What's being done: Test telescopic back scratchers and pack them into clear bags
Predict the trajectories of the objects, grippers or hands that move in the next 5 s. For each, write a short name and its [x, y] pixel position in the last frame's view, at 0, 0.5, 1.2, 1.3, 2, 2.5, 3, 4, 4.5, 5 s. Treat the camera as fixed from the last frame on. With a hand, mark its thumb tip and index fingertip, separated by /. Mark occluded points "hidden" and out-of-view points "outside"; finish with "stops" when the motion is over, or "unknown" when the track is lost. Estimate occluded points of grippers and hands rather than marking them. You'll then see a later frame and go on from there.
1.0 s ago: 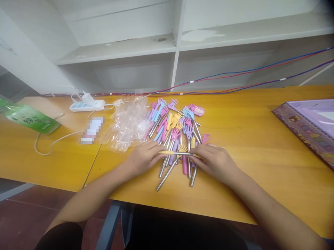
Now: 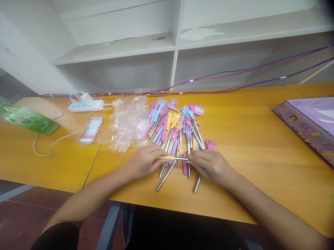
yellow telescopic back scratcher: [180, 159] [177, 145] [181, 148] [182, 151] [178, 143] [216, 137] [213, 141] [177, 141] [208, 147] [187, 160]
left hand: [170, 161]/[169, 158] [160, 149]/[160, 146] [161, 153]/[166, 149] [162, 155]/[168, 151] [165, 159]/[168, 150] [142, 128]/[139, 119] [140, 128]/[140, 125] [160, 152]/[165, 154] [191, 171]/[193, 146] [175, 162]/[168, 159]
right hand: [190, 160]/[184, 157] [206, 142]/[202, 139] [216, 130]/[213, 131] [215, 131]/[212, 132] [189, 155]/[183, 148] [218, 123]/[217, 135] [216, 125]/[216, 141] [160, 136]/[165, 142] [199, 141]/[186, 149] [208, 162]/[205, 169]

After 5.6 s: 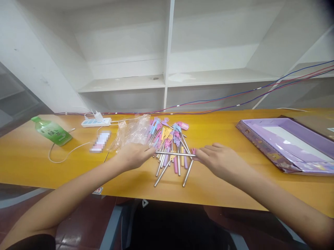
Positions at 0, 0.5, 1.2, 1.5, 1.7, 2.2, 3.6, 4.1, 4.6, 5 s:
yellow telescopic back scratcher: [175, 153] [186, 165] [181, 161] [181, 156] [177, 154] [173, 154] [188, 157] [188, 154] [180, 152] [175, 154]
left hand: [148, 153]/[148, 155] [132, 161]/[129, 162] [128, 157]/[125, 158] [131, 151]/[129, 153] [156, 152]/[154, 153] [165, 154]/[162, 157] [124, 153]/[123, 153] [121, 150]/[124, 150] [162, 154]/[163, 154] [166, 155]/[162, 156]
right hand: [195, 157]/[201, 161] [245, 170]/[246, 173] [243, 168]/[246, 173] [231, 159]/[231, 161] [196, 156]/[195, 157] [181, 154]/[182, 157] unknown

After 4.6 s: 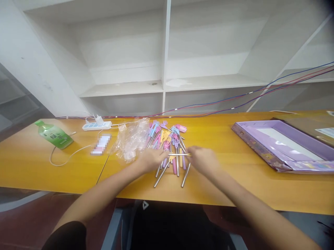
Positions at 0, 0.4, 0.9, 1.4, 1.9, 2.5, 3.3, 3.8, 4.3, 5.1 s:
yellow telescopic back scratcher: [178, 154] [174, 156] [172, 158] [187, 156] [186, 157] [185, 152] [176, 143] [198, 143] [182, 158] [222, 141]
clear plastic bag: hidden hidden hidden hidden hidden hidden hidden hidden [166, 146] [219, 143]
left hand: [161, 156]/[162, 156] [165, 157]/[162, 158] [169, 162]/[164, 160] [125, 151]/[122, 154] [125, 155]/[122, 156] [137, 152]/[135, 152] unknown
right hand: [190, 153]/[191, 154] [179, 155]/[181, 157] [181, 158]/[181, 160] [251, 154]/[253, 158] [250, 158]/[255, 161] [229, 154]/[228, 153] [183, 144]/[179, 140] [199, 130]/[199, 143] [172, 148]/[170, 149] [226, 140]/[227, 135]

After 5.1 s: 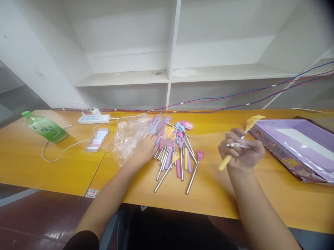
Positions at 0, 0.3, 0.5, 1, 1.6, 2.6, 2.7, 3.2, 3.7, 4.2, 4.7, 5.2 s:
yellow telescopic back scratcher: [240, 142] [253, 145] [249, 145] [246, 144] [263, 138] [200, 172] [196, 174] [194, 177] [188, 185] [188, 182] [188, 184] [187, 179]
clear plastic bag: [236, 145] [252, 146] [247, 151] [246, 148] [236, 143] [175, 156] [173, 155] [172, 156] [168, 157] [167, 160] [167, 158] [171, 161]
left hand: [156, 144]/[156, 142] [161, 144]/[165, 142] [177, 148]/[181, 140] [178, 151]/[179, 138] [172, 151]/[167, 146] [176, 160]/[178, 154] [175, 159]/[176, 153] [174, 160]/[174, 154] [172, 155]/[170, 156] stops
right hand: [247, 141]/[246, 136] [264, 142]/[268, 139] [258, 146]/[254, 147] [251, 138]/[248, 143] [256, 137]/[249, 140] unknown

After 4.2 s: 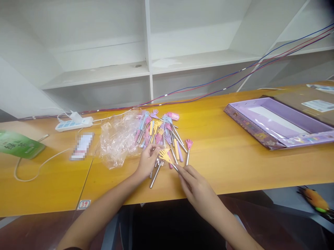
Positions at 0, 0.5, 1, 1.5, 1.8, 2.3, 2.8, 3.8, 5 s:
yellow telescopic back scratcher: [179, 173] [179, 174] [178, 170] [179, 168] [174, 169] [169, 154] [167, 154] [160, 158] [162, 158]
clear plastic bag: [158, 156] [157, 153] [161, 156] [168, 162] [164, 155] [166, 155] [165, 156] [159, 158] [162, 159]
left hand: [161, 147]/[162, 149] [161, 148]/[161, 150] [162, 149]/[160, 151] [171, 159]/[168, 145] [167, 153]/[166, 149] [172, 160]/[172, 155] [173, 163]/[174, 155] [174, 170]/[186, 168] [180, 194]/[197, 181]
right hand: [182, 176]/[171, 162] [182, 176]/[171, 164] [180, 173]/[172, 163] [178, 171]/[178, 167] [180, 186]/[176, 178] [185, 178]/[185, 179] [184, 175]/[182, 175] [180, 181]/[180, 183] [176, 184]/[174, 181]

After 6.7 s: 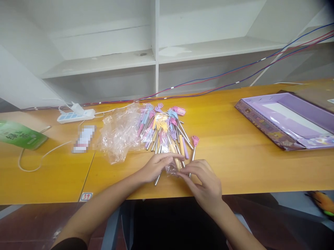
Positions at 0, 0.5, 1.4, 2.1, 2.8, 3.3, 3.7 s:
yellow telescopic back scratcher: [171, 144] [169, 143] [161, 143] [163, 147] [166, 150] [168, 150] [169, 157]
clear plastic bag: [168, 147] [167, 144] [161, 147] [164, 155] [165, 153] stops
left hand: [173, 157]/[185, 159] [176, 159]/[182, 154] [171, 156]/[168, 148] unknown
right hand: [180, 172]/[181, 172] [179, 175]/[177, 174] [182, 169]/[179, 165] [188, 174]/[178, 170] [182, 169]/[181, 171] [180, 166]/[182, 160] [178, 175]/[184, 179]

